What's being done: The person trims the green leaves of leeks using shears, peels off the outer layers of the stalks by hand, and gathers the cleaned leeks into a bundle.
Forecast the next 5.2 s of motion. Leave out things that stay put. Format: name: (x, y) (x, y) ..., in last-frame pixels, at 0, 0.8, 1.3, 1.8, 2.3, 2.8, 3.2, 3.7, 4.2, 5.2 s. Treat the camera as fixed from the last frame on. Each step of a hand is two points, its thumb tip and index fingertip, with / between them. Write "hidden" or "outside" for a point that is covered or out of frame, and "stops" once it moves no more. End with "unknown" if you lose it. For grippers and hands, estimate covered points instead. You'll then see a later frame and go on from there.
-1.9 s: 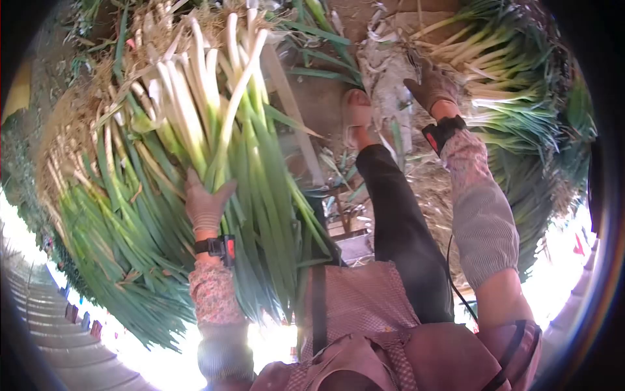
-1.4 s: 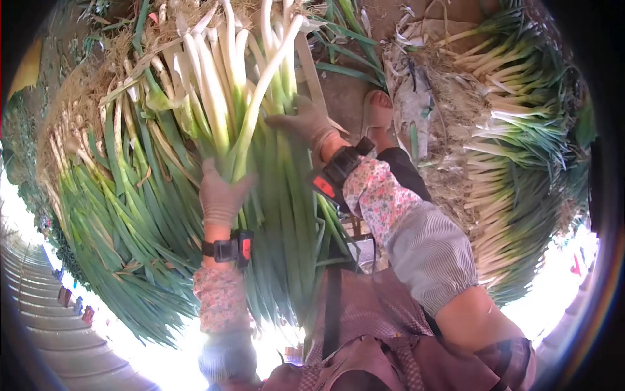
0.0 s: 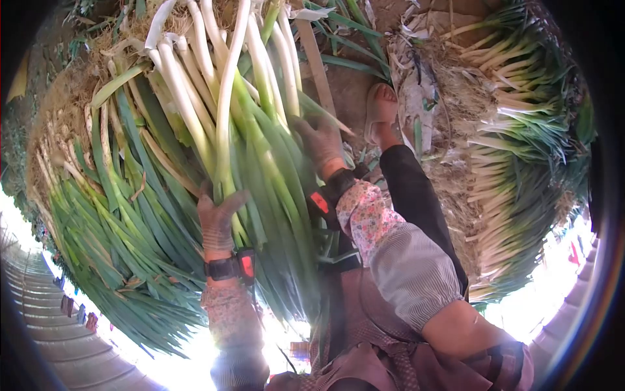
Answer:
bunch of leeks: (249, 152) (265, 153) (337, 171) (338, 161) (322, 136) (348, 131) (366, 170) (357, 254) (505, 276) hidden
left hand: (244, 192)/(223, 170) (263, 206)/(241, 177) (338, 212)/(295, 174) (335, 209)/(305, 153) (303, 147)/(301, 126) (334, 154)/(326, 121) (354, 211)/(352, 151) (352, 344)/(330, 236) (493, 331)/(469, 238) unknown
right hand: (295, 122)/(305, 122) (294, 120)/(284, 113) (352, 138)/(339, 135) (350, 129)/(338, 128) (347, 104)/(334, 106) (374, 109)/(360, 108) (391, 140)/(370, 143) (390, 201)/(357, 204) (548, 273)/(490, 284) unknown

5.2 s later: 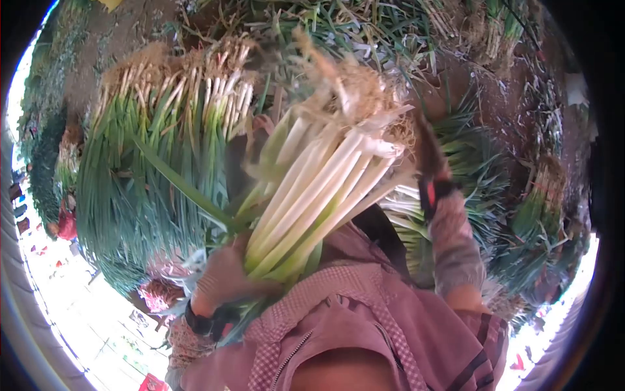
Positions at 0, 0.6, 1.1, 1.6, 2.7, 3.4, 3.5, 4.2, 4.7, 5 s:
bunch of leeks: (278, 244) (248, 223) (249, 220) (248, 222) (245, 222) (252, 213) (254, 214) (264, 212) (256, 201) (251, 190)
left hand: (281, 288)/(256, 231) (266, 268)/(237, 207) (272, 263)/(241, 207) (271, 266)/(241, 214) (264, 257)/(230, 191) (262, 251)/(224, 184) (263, 254)/(224, 187) (256, 237)/(226, 180) (231, 220)/(211, 170) (219, 222)/(220, 173)
right hand: (426, 115)/(408, 112) (343, 16)/(350, 8) (298, 47)/(300, 43) (265, 140)/(263, 124) (357, 34)/(363, 24) (363, 29)/(358, 15) (348, 35)/(336, 14) (317, 135)/(295, 114) (373, 182)/(379, 180) (321, 122)/(299, 131)

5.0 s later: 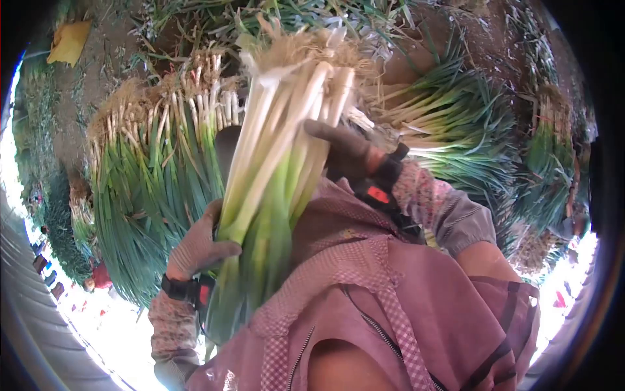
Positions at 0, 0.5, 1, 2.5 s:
bunch of leeks: (262, 210) (276, 231) (277, 248) (268, 245)
left hand: (240, 249)/(228, 199) (270, 276)/(239, 211) (280, 258)/(262, 228) (261, 255)/(256, 238)
right hand: (309, 126)/(291, 136) (310, 178)/(289, 180) (322, 84)/(305, 87) (315, 94)/(314, 81)

